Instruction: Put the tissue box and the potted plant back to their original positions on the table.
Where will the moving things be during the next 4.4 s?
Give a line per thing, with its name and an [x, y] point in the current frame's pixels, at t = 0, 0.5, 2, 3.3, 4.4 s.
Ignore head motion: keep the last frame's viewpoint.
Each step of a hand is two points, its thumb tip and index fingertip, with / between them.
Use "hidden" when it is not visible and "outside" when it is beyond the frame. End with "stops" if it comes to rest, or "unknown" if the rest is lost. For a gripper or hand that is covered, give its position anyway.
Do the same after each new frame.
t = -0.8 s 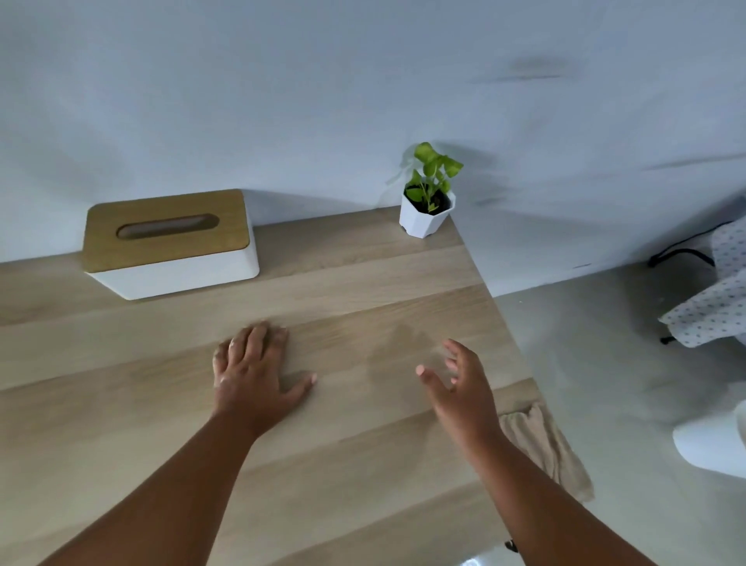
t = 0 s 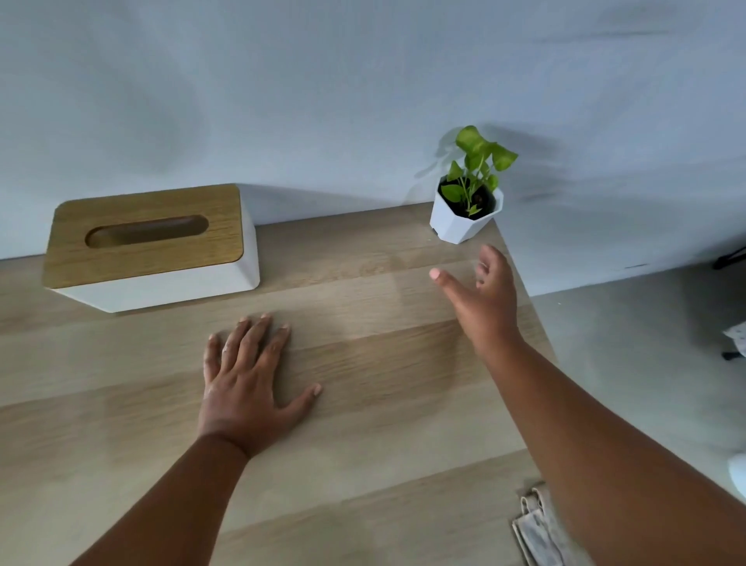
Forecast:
small green plant in white pot: [466, 204] [469, 205] [365, 236] [285, 224] [284, 224]
left hand: [315, 383]/[284, 326] [314, 382]/[283, 327] [313, 383]/[282, 329] [248, 444]/[216, 384] [247, 444]/[215, 384]
right hand: [435, 271]/[483, 244] [436, 237]/[506, 207] [341, 271]/[393, 229] [264, 257]/[317, 215] [261, 256]/[315, 213]

